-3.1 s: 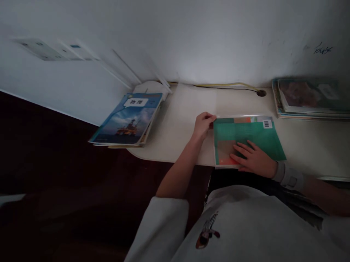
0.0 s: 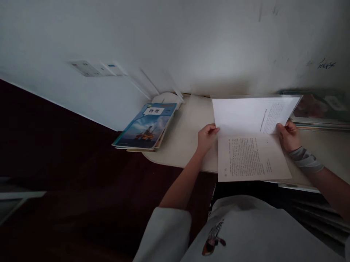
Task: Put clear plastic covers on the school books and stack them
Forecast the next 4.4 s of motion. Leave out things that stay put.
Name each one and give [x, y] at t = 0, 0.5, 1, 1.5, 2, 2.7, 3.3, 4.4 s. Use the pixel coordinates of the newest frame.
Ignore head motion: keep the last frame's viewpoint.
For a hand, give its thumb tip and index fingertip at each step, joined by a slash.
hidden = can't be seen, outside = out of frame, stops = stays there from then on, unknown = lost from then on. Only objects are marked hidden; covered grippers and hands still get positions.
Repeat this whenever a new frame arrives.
green illustrated textbook with clear plastic cover: [252, 137] [251, 138] [253, 138] [253, 156] [251, 158] [255, 156] [256, 157] [265, 153]
left hand: [218, 129]/[217, 131] [218, 123]/[217, 129] [221, 133]/[221, 136] [212, 133]/[210, 129] [246, 140]/[244, 130] [244, 131]/[244, 131] [257, 141]/[256, 136] [240, 150]/[239, 142]

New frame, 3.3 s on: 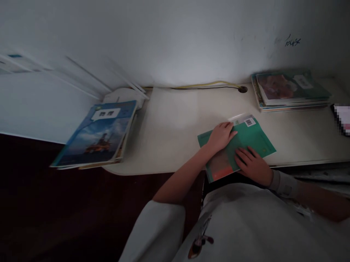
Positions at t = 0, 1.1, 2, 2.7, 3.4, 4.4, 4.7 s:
green illustrated textbook with clear plastic cover: [236, 147] [244, 142] [242, 141] [242, 140] [241, 140] stops
left hand: [236, 131]/[235, 126] [218, 144]/[218, 135] [218, 160]/[219, 163] [213, 162]/[215, 158] [222, 146]/[219, 132] [217, 144]/[213, 133] [214, 144]/[214, 136]
right hand: [238, 168]/[232, 159] [255, 124]/[251, 130] [266, 126]/[262, 121] [253, 136]/[254, 123] [256, 134]/[258, 119] [221, 149]/[212, 139] [221, 139]/[216, 124]

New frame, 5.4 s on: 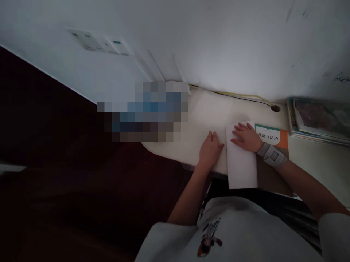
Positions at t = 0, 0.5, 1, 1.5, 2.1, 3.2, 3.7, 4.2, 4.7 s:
green illustrated textbook with clear plastic cover: [257, 156] [252, 155] [251, 152] [252, 150] [251, 149] [250, 147] [252, 148] [248, 147] [247, 147]
left hand: [221, 145]/[216, 133] [219, 144]/[219, 139] [218, 144]/[218, 140] [214, 152]/[219, 147] [210, 164]/[218, 146] [216, 159]/[221, 149] [235, 157]/[229, 141] [251, 164]/[244, 146] [247, 159]/[245, 144]
right hand: [232, 140]/[232, 134] [226, 136]/[226, 133] [234, 181]/[225, 171] [233, 171]/[225, 163] [233, 165]/[230, 158] [231, 154]/[229, 138] [236, 135]/[240, 121] [242, 122]/[241, 115] [239, 126]/[242, 116]

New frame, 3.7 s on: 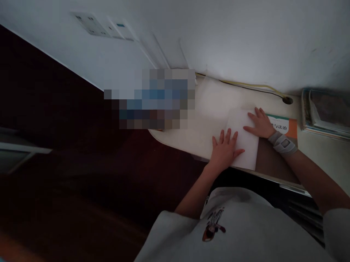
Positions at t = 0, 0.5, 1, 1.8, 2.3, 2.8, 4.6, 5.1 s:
green illustrated textbook with clear plastic cover: [259, 141] [255, 141] [254, 141] [254, 141] [253, 143] [250, 143] stops
left hand: [241, 150]/[236, 133] [258, 158]/[251, 139] [253, 152]/[252, 138] [252, 156]/[252, 141] [252, 158]/[253, 143] [247, 156]/[249, 142] unknown
right hand: [243, 127]/[248, 114] [250, 114]/[249, 107] [246, 119]/[250, 108] [238, 106]/[241, 107] [234, 109]/[236, 112] [236, 104]/[237, 102] [247, 111]/[250, 101] [239, 116]/[243, 102]

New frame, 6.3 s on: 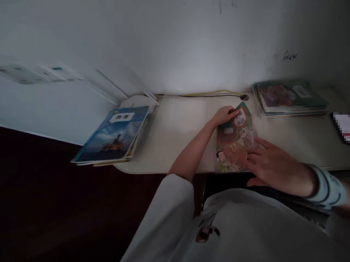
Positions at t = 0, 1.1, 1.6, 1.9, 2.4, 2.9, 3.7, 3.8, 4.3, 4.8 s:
green illustrated textbook with clear plastic cover: [237, 142] [239, 135] [240, 136] [236, 138] [239, 135] [240, 136] [239, 139] [239, 139] [238, 149] [240, 149]
left hand: [238, 111]/[234, 115] [210, 140]/[211, 139] [204, 132]/[210, 142] [198, 134]/[207, 143] [202, 137]/[206, 146] [209, 138]/[200, 128] [229, 137]/[223, 124] [218, 128]/[212, 117] [206, 130]/[206, 133] [207, 129]/[208, 132]
right hand: [243, 174]/[235, 167] [268, 129]/[267, 136] [269, 135]/[271, 145] [266, 138]/[262, 144] [271, 130]/[269, 139] [268, 135]/[268, 133] [252, 139]/[254, 125] [258, 131]/[264, 119] [260, 124]/[261, 127] [258, 123]/[258, 125]

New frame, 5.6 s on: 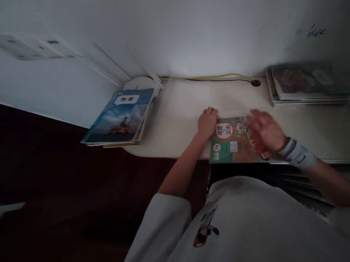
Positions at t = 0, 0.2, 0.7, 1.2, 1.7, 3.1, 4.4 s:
left hand: [215, 117]/[218, 114] [216, 116]/[220, 117] [225, 118]/[228, 107] [227, 125]/[226, 115] [215, 123]/[216, 128] [211, 115]/[213, 118] [212, 106]/[212, 112]
right hand: [249, 131]/[243, 121] [231, 177]/[219, 164] [259, 158]/[248, 150] [263, 159]/[256, 145] [248, 108]/[249, 109] [262, 113]/[266, 114] [258, 114]/[265, 115]

